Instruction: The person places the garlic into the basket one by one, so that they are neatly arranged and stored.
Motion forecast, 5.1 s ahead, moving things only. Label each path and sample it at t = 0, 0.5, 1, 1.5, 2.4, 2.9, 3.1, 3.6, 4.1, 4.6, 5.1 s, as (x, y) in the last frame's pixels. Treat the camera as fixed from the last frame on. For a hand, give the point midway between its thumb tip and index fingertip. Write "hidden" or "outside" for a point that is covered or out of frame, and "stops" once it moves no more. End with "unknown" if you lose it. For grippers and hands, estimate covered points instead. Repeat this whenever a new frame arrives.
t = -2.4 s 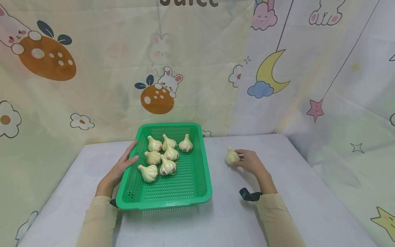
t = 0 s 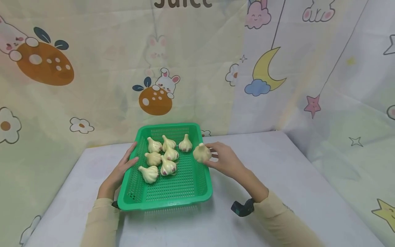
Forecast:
garlic bulb: (202, 154) (184, 165) (172, 177) (158, 187) (150, 190) (148, 192) stops
right hand: (205, 155) (188, 166) (174, 177) (160, 188) (152, 192) stops

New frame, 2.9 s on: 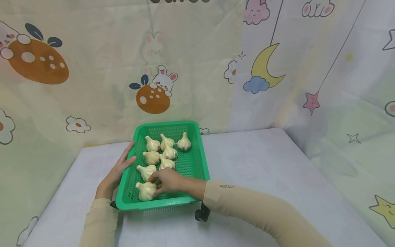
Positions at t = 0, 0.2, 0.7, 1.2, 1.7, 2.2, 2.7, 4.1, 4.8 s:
right hand: (151, 192) (150, 192) (151, 193) (150, 193) (150, 193) (150, 193) (150, 193) (161, 171) (180, 132)

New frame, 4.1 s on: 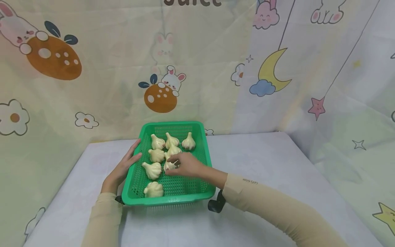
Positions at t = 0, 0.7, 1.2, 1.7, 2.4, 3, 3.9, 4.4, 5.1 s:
garlic bulb: (188, 143) (188, 143) (187, 144) (187, 143) (186, 142) (185, 142) (183, 142) (183, 141) (183, 150)
right hand: (167, 168) (186, 132) (185, 139) (184, 143) (186, 144) (187, 143) (187, 145) (186, 145) (183, 149)

